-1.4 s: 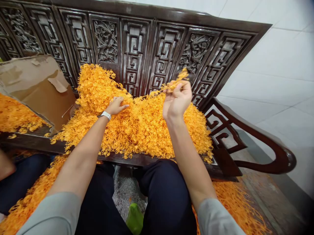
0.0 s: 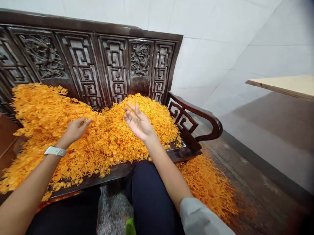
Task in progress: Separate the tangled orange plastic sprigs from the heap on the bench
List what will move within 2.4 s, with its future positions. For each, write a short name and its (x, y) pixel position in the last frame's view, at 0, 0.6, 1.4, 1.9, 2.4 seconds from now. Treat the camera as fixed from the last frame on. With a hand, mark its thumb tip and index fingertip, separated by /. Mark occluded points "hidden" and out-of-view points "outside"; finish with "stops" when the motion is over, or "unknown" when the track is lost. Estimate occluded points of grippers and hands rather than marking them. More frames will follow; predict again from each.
orange plastic sprig: (119, 115) (114, 121) (118, 126) (105, 122) (90, 112)
right hand: (132, 118)/(131, 118) (122, 116)/(126, 123) (121, 122)/(124, 128) (140, 113)/(138, 116) (143, 164)/(142, 163)

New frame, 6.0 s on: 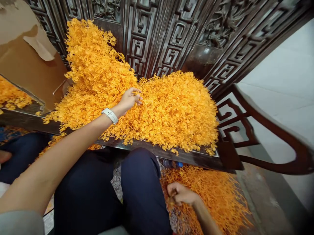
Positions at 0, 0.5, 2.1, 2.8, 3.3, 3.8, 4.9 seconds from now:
orange plastic sprig: (138, 93) (146, 91) hidden (155, 100) (147, 71) (161, 68) (165, 94)
left hand: (139, 95)/(140, 93) (147, 94)/(148, 91) unknown

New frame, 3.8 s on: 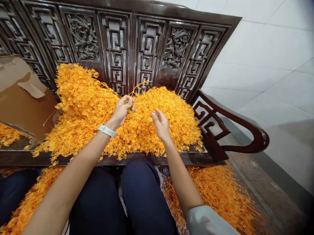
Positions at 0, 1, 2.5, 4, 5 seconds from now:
orange plastic sprig: (134, 91) (143, 109) (149, 114) (123, 95) (122, 103)
left hand: (132, 98)/(132, 102) (141, 109)/(132, 110) (152, 112)/(148, 117) (123, 88)/(127, 102) (120, 99)/(121, 103)
right hand: (151, 114)/(152, 109) (118, 212)/(122, 219) (158, 107)/(153, 117) (151, 96)/(158, 99) (157, 102)/(152, 106)

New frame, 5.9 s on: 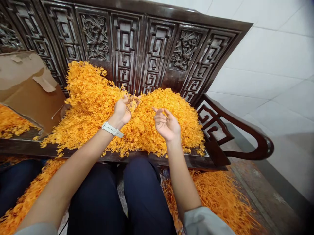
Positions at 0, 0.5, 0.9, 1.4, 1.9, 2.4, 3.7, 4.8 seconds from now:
orange plastic sprig: (130, 99) (140, 101) (147, 106) (152, 108) (127, 101) (132, 95) (143, 100) (163, 110)
left hand: (127, 95)/(128, 97) (142, 99)/(140, 101) (146, 100)/(144, 105) (163, 108)/(155, 108) (129, 95)/(128, 98) (131, 92)/(136, 95) (142, 91)/(145, 90) (167, 115)/(162, 118)
right hand: (162, 108)/(160, 109) (155, 107)/(150, 110) (164, 105)/(159, 111) (158, 111)/(156, 120) (175, 121)/(166, 127) (150, 118)/(149, 113) (187, 106)/(170, 104) (173, 100)/(166, 112)

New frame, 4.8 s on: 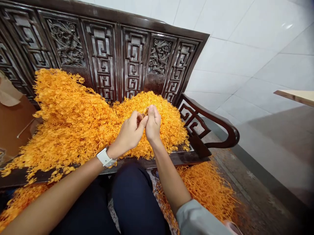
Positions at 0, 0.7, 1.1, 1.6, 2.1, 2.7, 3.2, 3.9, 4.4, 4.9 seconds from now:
orange plastic sprig: (144, 116) (146, 120) (134, 114) (138, 116) (120, 110) (124, 110) (137, 108) (121, 103) (128, 113) (123, 103)
left hand: (148, 119)/(144, 123) (148, 118)/(141, 127) (137, 102)/(131, 114) (137, 102)/(132, 114) (118, 94)/(119, 100) (121, 98)/(124, 101) (139, 105)/(137, 110) (124, 98)/(124, 101) (139, 113)/(137, 117) (134, 107)/(131, 112)
right hand: (151, 105)/(147, 117) (150, 102)/(150, 116) (150, 95)/(152, 101) (154, 111)/(157, 126) (145, 112)/(151, 106) (141, 116)/(141, 113) (141, 114)/(142, 119) (157, 112)/(152, 110) (143, 116)/(144, 121) (163, 119)/(162, 118)

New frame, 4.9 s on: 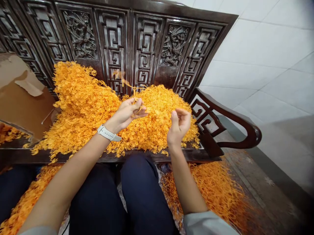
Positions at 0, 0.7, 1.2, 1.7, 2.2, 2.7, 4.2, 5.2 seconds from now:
orange plastic sprig: (133, 95) (156, 114) (155, 113) (118, 101) (131, 100) (142, 115) (131, 110) (141, 107)
left hand: (144, 100)/(141, 105) (157, 123)/(156, 120) (160, 105)/(153, 115) (135, 92)/(136, 101) (138, 93)/(137, 105) (164, 115)/(157, 112) (156, 105)/(153, 108) (145, 99)/(145, 109)
right hand: (174, 112)/(172, 112) (168, 102)/(160, 114) (166, 105)/(166, 118) (199, 108)/(200, 120) (173, 103)/(163, 102) (163, 100)/(162, 110) (175, 95)/(167, 99) (194, 102)/(188, 113)

